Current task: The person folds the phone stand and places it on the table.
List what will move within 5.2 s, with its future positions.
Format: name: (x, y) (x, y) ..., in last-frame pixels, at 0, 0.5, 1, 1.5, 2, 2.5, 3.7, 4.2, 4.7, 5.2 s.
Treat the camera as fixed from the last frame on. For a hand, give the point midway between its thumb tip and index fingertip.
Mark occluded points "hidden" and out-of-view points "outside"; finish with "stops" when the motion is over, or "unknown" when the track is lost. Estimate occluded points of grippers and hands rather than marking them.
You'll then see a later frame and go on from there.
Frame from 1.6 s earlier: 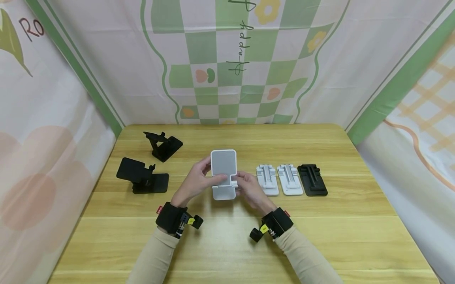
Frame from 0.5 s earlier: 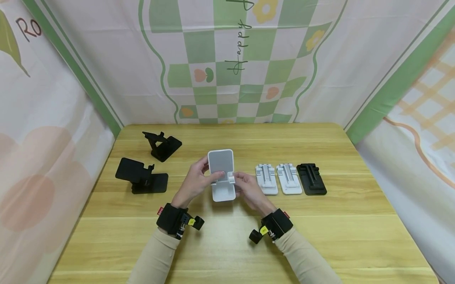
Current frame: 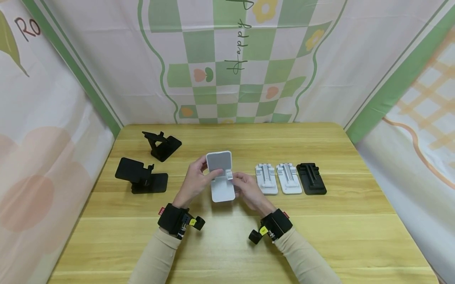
left hand: (228, 165) (227, 163) (227, 163) (228, 161) (233, 161) (234, 167) (237, 178) (238, 181) (232, 165) (224, 162)
right hand: (236, 180) (235, 180) (234, 181) (235, 181) (236, 181) (238, 177) (242, 170) stops

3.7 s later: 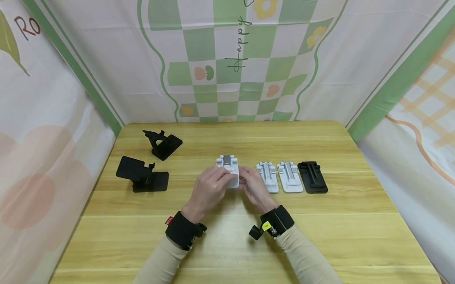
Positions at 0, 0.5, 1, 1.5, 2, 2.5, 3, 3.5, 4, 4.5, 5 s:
white folding phone stand: (228, 170) (228, 170) (229, 171) (229, 171) (228, 171) (229, 172) (230, 173) (230, 175) (238, 175) (244, 175) (243, 177)
left hand: (238, 177) (239, 180) (233, 164) (224, 161) (229, 169) (229, 168) (230, 170) (231, 172) (238, 173) (245, 173) (244, 175)
right hand: (243, 169) (243, 169) (244, 169) (244, 169) (245, 169) (245, 167) (243, 170) (244, 172) (258, 160) (268, 157) (271, 157)

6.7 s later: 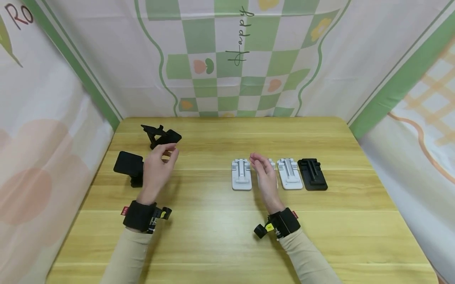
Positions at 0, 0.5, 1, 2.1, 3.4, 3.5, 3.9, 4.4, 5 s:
black folding phone stand: (136, 169) (136, 169) (141, 170) (144, 167) (201, 165) (203, 166) (211, 171) (214, 176) (215, 174)
left hand: (183, 148) (143, 145) (123, 154) (137, 161) (199, 156) (202, 155) (213, 158) (219, 161) (221, 159)
right hand: (263, 158) (263, 158) (265, 158) (267, 157) (238, 159) (236, 160) (232, 166) (230, 174) (231, 174)

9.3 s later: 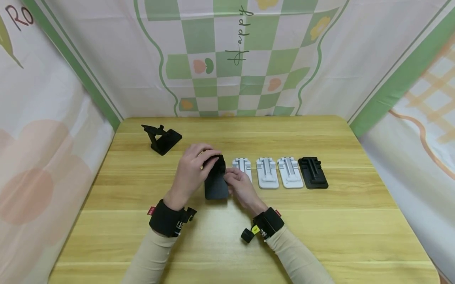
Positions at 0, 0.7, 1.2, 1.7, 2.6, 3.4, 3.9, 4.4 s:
black folding phone stand: (216, 177) (217, 177) (222, 174) stops
left hand: (226, 156) (226, 158) (230, 165) (233, 173) (213, 150) (215, 159) (221, 164) (222, 166)
right hand: (231, 174) (231, 173) (236, 169) (237, 166) stops

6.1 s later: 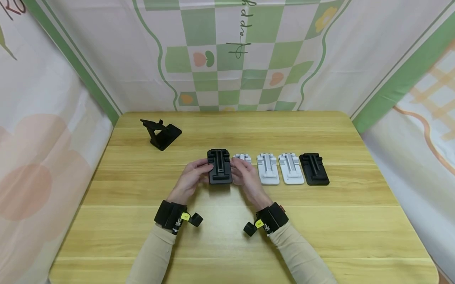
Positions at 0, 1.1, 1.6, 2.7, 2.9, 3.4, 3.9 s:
left hand: (220, 164) (218, 163) (217, 165) (215, 167) (215, 166) (204, 155) (165, 133)
right hand: (241, 160) (251, 157) (250, 158) stops

